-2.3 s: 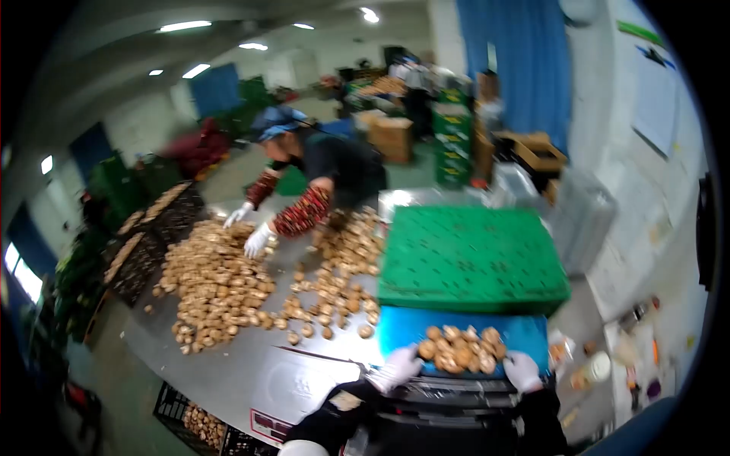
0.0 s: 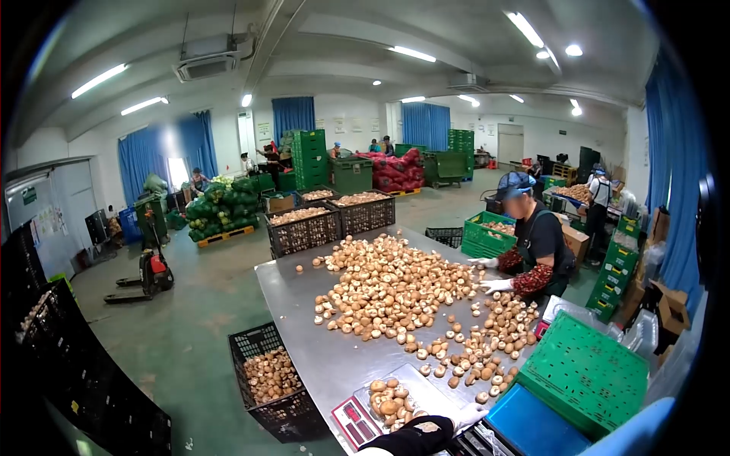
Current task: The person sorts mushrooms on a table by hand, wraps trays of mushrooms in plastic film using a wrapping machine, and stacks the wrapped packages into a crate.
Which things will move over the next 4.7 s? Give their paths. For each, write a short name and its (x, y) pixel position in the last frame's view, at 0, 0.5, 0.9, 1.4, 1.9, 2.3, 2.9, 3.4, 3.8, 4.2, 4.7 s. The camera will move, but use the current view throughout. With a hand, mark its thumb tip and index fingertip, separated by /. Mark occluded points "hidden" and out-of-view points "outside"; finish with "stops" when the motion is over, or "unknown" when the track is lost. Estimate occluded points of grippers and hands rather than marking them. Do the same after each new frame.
blue wrapping machine lid: (536, 425) (536, 425) (555, 415) (581, 399) stops
crumpled scrap of clear film: hidden hidden hidden (537, 453) (537, 453) (537, 453) (531, 451) outside outside outside outside

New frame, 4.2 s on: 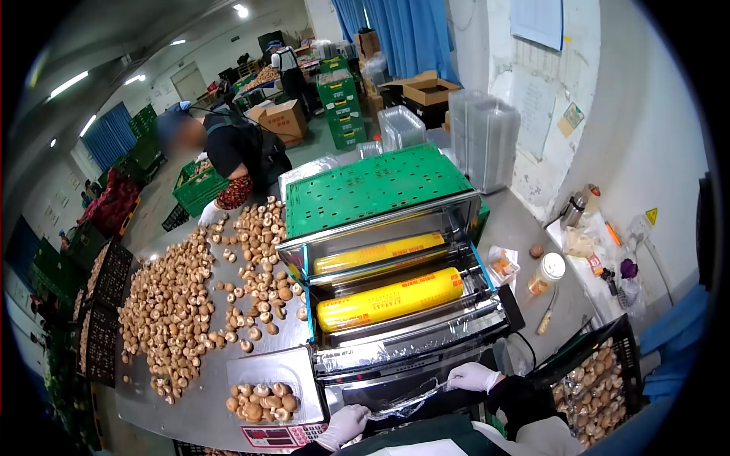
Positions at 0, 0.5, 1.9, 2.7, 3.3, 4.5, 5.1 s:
clear tray of mushrooms: (261, 404) (261, 404) (261, 404) (270, 402) (313, 345) (408, 295) (408, 295)
crumpled scrap of clear film: (408, 404) (411, 409) outside hidden hidden hidden hidden
sheet of clear wrapping film: hidden hidden hidden hidden hidden (410, 338) (397, 237)
left hand: (367, 416)/(368, 413) (370, 431)/(367, 432) outside (234, 400)/(241, 399) (263, 352)/(267, 345) (350, 359)/(364, 355) (348, 278)/(349, 256)
right hand: (449, 383)/(449, 384) (452, 408)/(453, 412) (417, 358)/(418, 346) (312, 407)/(309, 395) (376, 336)/(368, 327) (460, 327)/(447, 329) (444, 254)/(436, 234)

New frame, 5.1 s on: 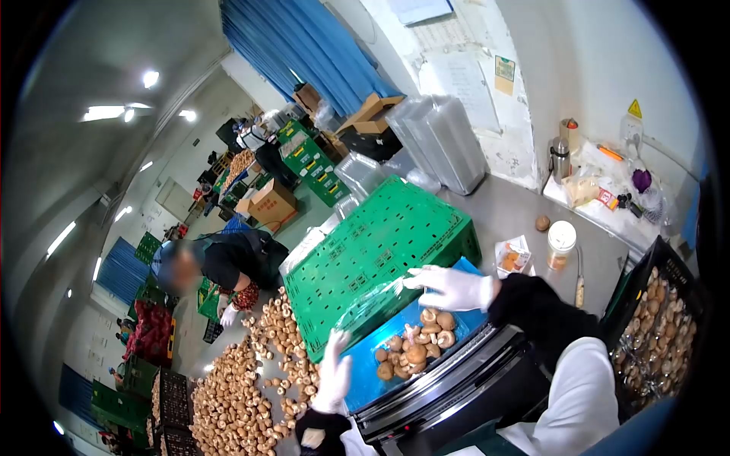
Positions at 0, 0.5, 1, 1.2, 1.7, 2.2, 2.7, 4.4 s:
clear tray of mushrooms: (415, 344) (415, 344) (418, 367) (450, 411) (475, 427) (480, 451) (492, 453) hidden
sheet of clear wrapping film: (374, 306) (408, 338) (418, 363) (450, 409) (475, 425) (480, 449) (493, 450) hidden
left hand: (348, 357)/(342, 337) (375, 349)/(372, 336) (359, 373)/(389, 370) (390, 412)/(418, 408) outside outside (484, 433)/(491, 429) unknown
right hand: (422, 305)/(410, 287) (422, 311)/(418, 282) (452, 316)/(444, 336) (485, 360)/(473, 382) (527, 393)/(522, 405) (536, 421)/(533, 421) outside unknown

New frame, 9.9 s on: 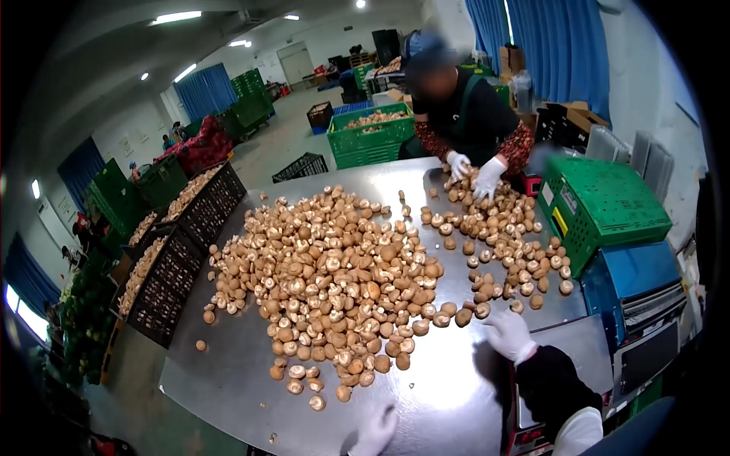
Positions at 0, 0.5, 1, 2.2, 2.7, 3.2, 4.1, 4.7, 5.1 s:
bunch of brown mushrooms: (386, 336) (382, 345) (371, 367) (399, 382) (415, 386) (436, 355) (478, 312) (484, 279) (499, 249)
bunch of brown mushrooms: hidden hidden hidden hidden hidden hidden (400, 336) (420, 320) (459, 276)
left hand: (393, 411)/(392, 402) (381, 360)/(370, 336) (370, 396)/(346, 376) (409, 431)/(407, 411) (399, 440)/(369, 406) (430, 363)/(408, 338) (399, 450)/(407, 437) (412, 357)/(398, 330) (466, 297)/(449, 273)
right hand: (488, 329)/(486, 326) (398, 348)/(395, 320) (388, 359)/(384, 335) (428, 403)/(416, 385) (444, 432)/(466, 387) (438, 381)/(464, 343) (448, 372)/(442, 360) (483, 323)/(483, 322) (503, 273)/(499, 267)

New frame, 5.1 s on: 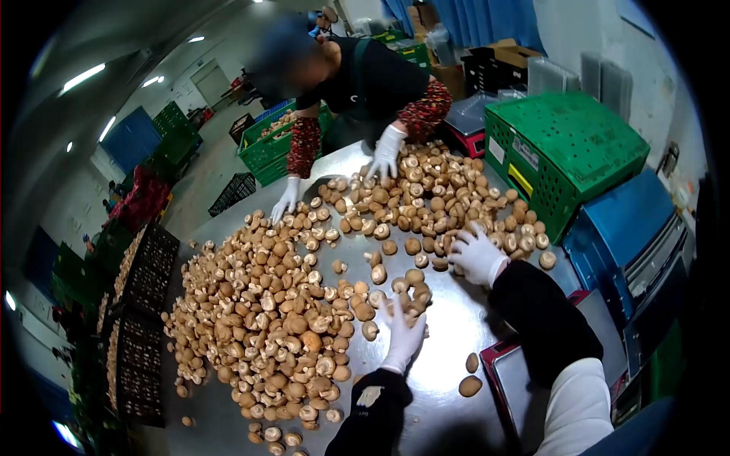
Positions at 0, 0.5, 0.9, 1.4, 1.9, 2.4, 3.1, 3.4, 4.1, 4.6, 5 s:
bunch of brown mushrooms: (451, 245) (467, 253) hidden hidden hidden hidden hidden hidden hidden hidden hidden
bunch of brown mushrooms: (408, 293) (433, 288) (404, 285) (405, 290) hidden hidden hidden hidden hidden hidden hidden
bunch of brown mushrooms: hidden hidden (304, 369) (314, 373) (310, 425) outside outside outside outside outside outside
left hand: (423, 317)/(395, 292) (377, 368)/(362, 346) (288, 407)/(271, 393) (324, 374)/(301, 353) (346, 411)/(311, 393) outside/(354, 447) outside/(305, 455) (304, 440)/(285, 430) outside outside outside
right hand: (464, 272)/(457, 264) (462, 387)/(459, 383) (430, 296)/(421, 277) (329, 355)/(324, 337) (348, 404)/(338, 369) (386, 452)/(374, 441) (384, 429)/(375, 413) (350, 395)/(343, 367) outside/(421, 446) outside/(421, 433) outside/(393, 445)

